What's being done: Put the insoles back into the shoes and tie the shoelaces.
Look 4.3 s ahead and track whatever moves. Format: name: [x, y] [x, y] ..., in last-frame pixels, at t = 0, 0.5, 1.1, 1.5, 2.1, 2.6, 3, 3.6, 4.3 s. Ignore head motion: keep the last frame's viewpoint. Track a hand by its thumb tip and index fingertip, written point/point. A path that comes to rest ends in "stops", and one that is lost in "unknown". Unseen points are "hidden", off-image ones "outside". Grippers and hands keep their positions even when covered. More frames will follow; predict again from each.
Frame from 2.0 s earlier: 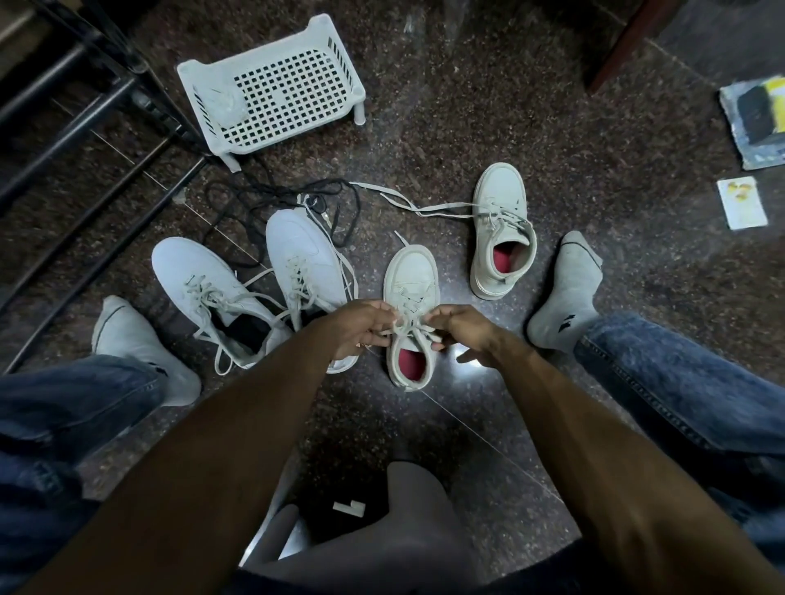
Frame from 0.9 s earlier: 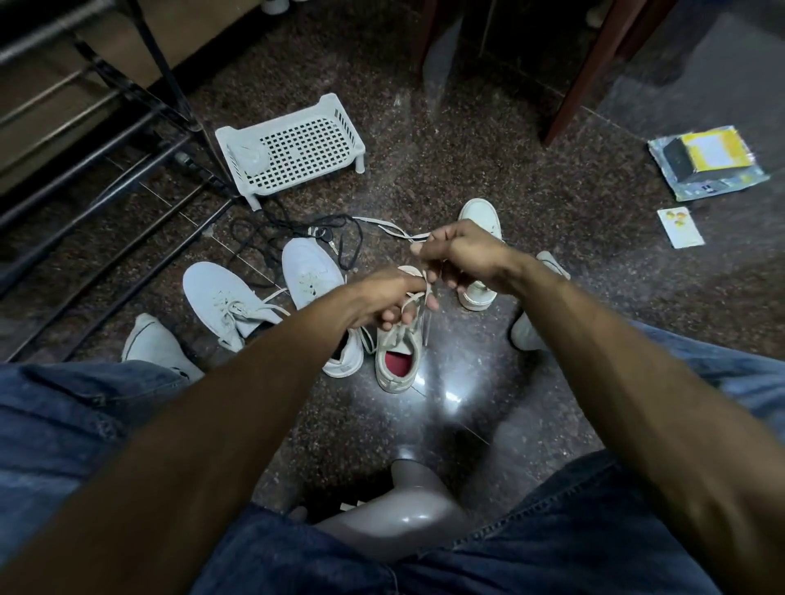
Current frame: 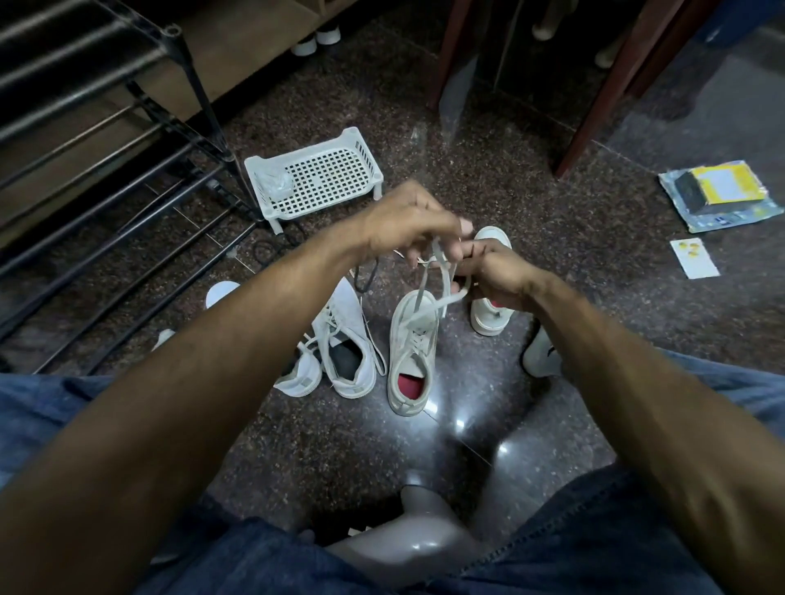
left hand: [466, 231]/[456, 253] [411, 271]/[422, 269] [415, 287]/[421, 291] [311, 307]/[308, 299] [383, 350]/[382, 353] [400, 293]/[408, 299] [396, 330]/[388, 316] [435, 331]/[439, 338] [416, 326]/[423, 332]
right hand: [446, 274]/[432, 273] [441, 253]/[440, 269] [428, 279]/[439, 296] [511, 330]/[512, 315] [443, 355]/[449, 356] [453, 316]/[448, 308] [453, 318]/[448, 307] [452, 284]/[452, 272] [442, 348]/[432, 347]

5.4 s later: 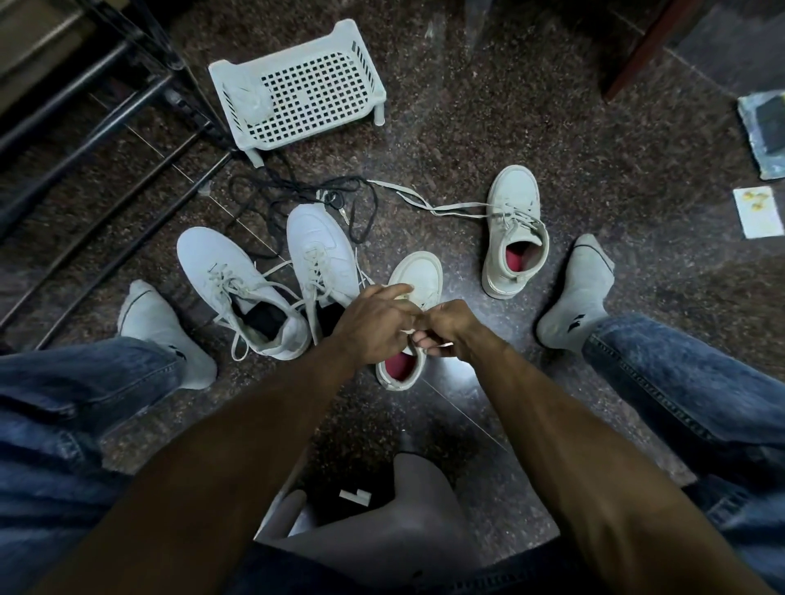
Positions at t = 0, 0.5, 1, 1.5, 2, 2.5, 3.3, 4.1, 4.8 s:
cream high-top sneaker with red insole: [415, 294] [412, 311] [414, 311] [410, 325] [411, 323] [408, 281] [406, 253] [402, 264] [402, 264]
cream high-top sneaker with red insole: [515, 231] [515, 231] [515, 231] [515, 231] [515, 231] [515, 231] [484, 298] [457, 336] [459, 333]
left hand: [404, 334]/[416, 325] [405, 325]/[406, 324] [406, 335]/[404, 324] [392, 326]/[377, 335] [394, 344]/[387, 321] [403, 289]/[390, 289] [411, 280]/[410, 271] [460, 327]/[444, 327] [498, 274]/[500, 251]
right hand: [416, 326]/[416, 329] [404, 328]/[404, 337] [417, 337]/[411, 334] [441, 332]/[431, 338] [416, 348]/[433, 344] [423, 298]/[434, 295] [458, 345]/[464, 336] [465, 345]/[476, 346] [524, 274]/[529, 286]

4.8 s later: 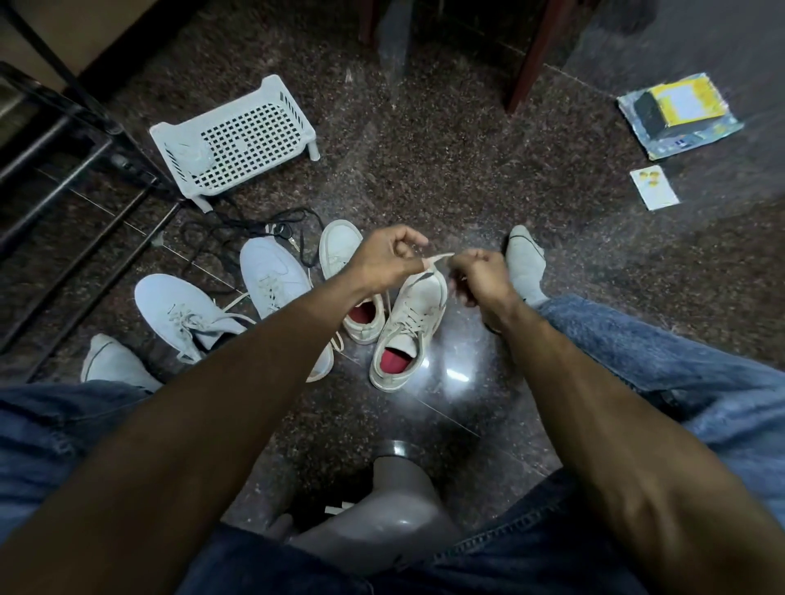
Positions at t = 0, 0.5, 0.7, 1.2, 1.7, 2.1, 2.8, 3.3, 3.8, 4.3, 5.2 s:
cream high-top sneaker with red insole: [408, 329] [413, 323] [414, 321] [407, 325] [397, 333] [398, 336] [394, 345] [387, 346] [390, 339] [397, 343] [398, 329]
left hand: [426, 266]/[424, 247] [399, 331]/[400, 315] [401, 328]/[401, 321] [391, 329]/[393, 323] [354, 334]/[348, 345] [351, 339]/[349, 348] [431, 263]/[433, 289] [419, 253]/[422, 280] [375, 189]/[393, 215] [410, 325]/[415, 295] [372, 335]/[374, 314]
right hand: [450, 264]/[454, 272] [410, 346]/[431, 328] [411, 345]/[428, 325] [402, 346]/[423, 333] [429, 348]/[444, 342] [458, 330]/[468, 322] [393, 190]/[386, 222] [394, 304]/[389, 322] [410, 291]/[390, 284] [411, 293]/[418, 297] [428, 353]/[428, 343]

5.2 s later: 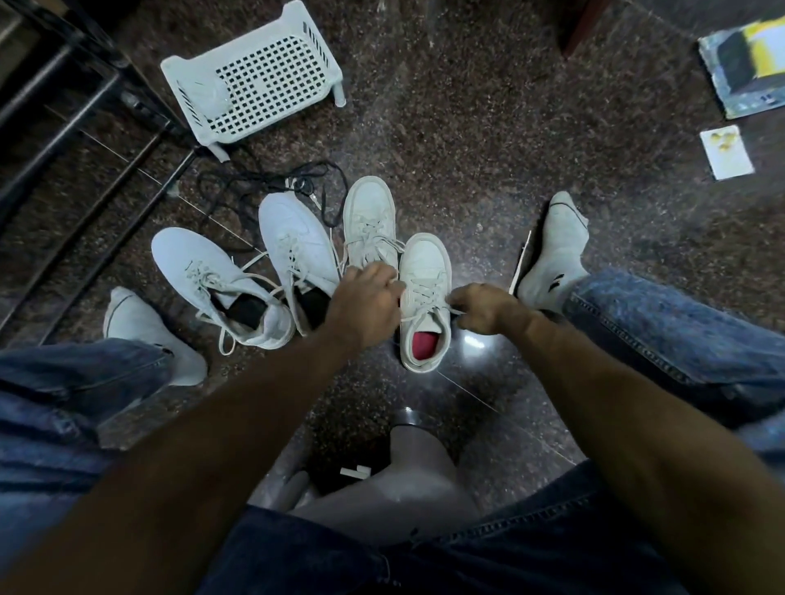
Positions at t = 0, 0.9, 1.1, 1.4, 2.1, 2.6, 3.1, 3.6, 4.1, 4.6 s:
left hand: [397, 306]/[399, 283] [414, 274]/[413, 260] [403, 292]/[396, 279] [455, 318]/[457, 301] [430, 296]/[440, 303] [435, 297]/[433, 306] [424, 327]/[424, 323] [424, 320]/[421, 318] [432, 320]/[427, 313] [422, 316]/[409, 310]
right hand: [455, 328]/[453, 317] [461, 253]/[458, 257] [483, 268]/[485, 267] [458, 255]/[456, 257] [458, 311]/[448, 311] [430, 316]/[438, 329] [435, 319]/[435, 321] [436, 324]/[429, 327] [439, 324]/[435, 323] [458, 316]/[451, 324]

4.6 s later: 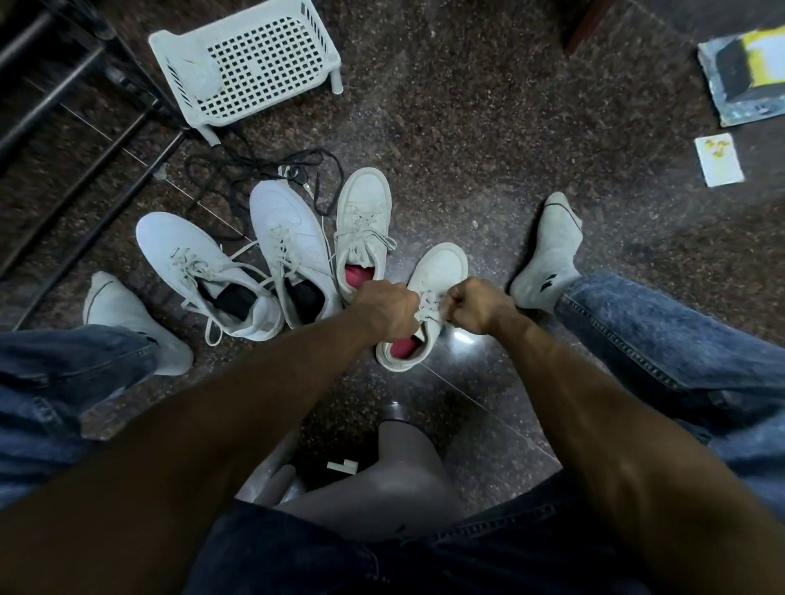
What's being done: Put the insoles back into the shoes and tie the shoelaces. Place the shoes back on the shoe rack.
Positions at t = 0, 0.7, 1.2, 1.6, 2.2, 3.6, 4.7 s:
cream high-top sneaker with red insole: [363, 233] [361, 238] [365, 249] [247, 261] outside outside outside
cream high-top sneaker with red insole: [424, 305] [423, 307] [412, 286] [329, 255] outside outside outside
white low-top sneaker with dark insole: [293, 256] [293, 256] [293, 256] [293, 256] [293, 256] [293, 256] [272, 259]
left hand: [414, 313]/[402, 306] [358, 314]/[357, 284] [369, 279]/[361, 281] [236, 247]/[196, 264] unknown
right hand: [451, 314]/[443, 321] [377, 378]/[396, 350] [409, 307]/[415, 303] [305, 266]/[302, 254] unknown

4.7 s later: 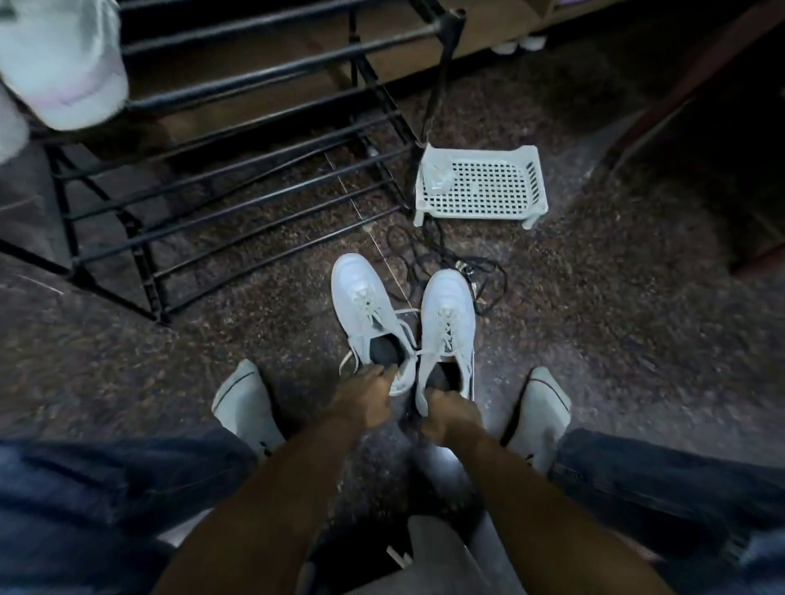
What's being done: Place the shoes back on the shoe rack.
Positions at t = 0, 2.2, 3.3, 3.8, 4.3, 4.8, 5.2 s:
white low-top sneaker with dark insole: [370, 321] [372, 362] [357, 366] [355, 369] [354, 372] [355, 361] [362, 355]
white low-top sneaker with dark insole: [446, 336] [441, 353] stops
left hand: [389, 399]/[392, 362] [320, 365]/[312, 371] [383, 322]/[376, 368] [428, 342]/[408, 367] [439, 339]/[405, 362] [361, 174]/[374, 206] [358, 342]/[375, 327]
right hand: [417, 421]/[428, 407] [413, 366]/[424, 364] [391, 306]/[387, 311] [386, 337]/[397, 346] [372, 352]/[383, 359] [373, 314]/[365, 327] [386, 305]/[383, 327]

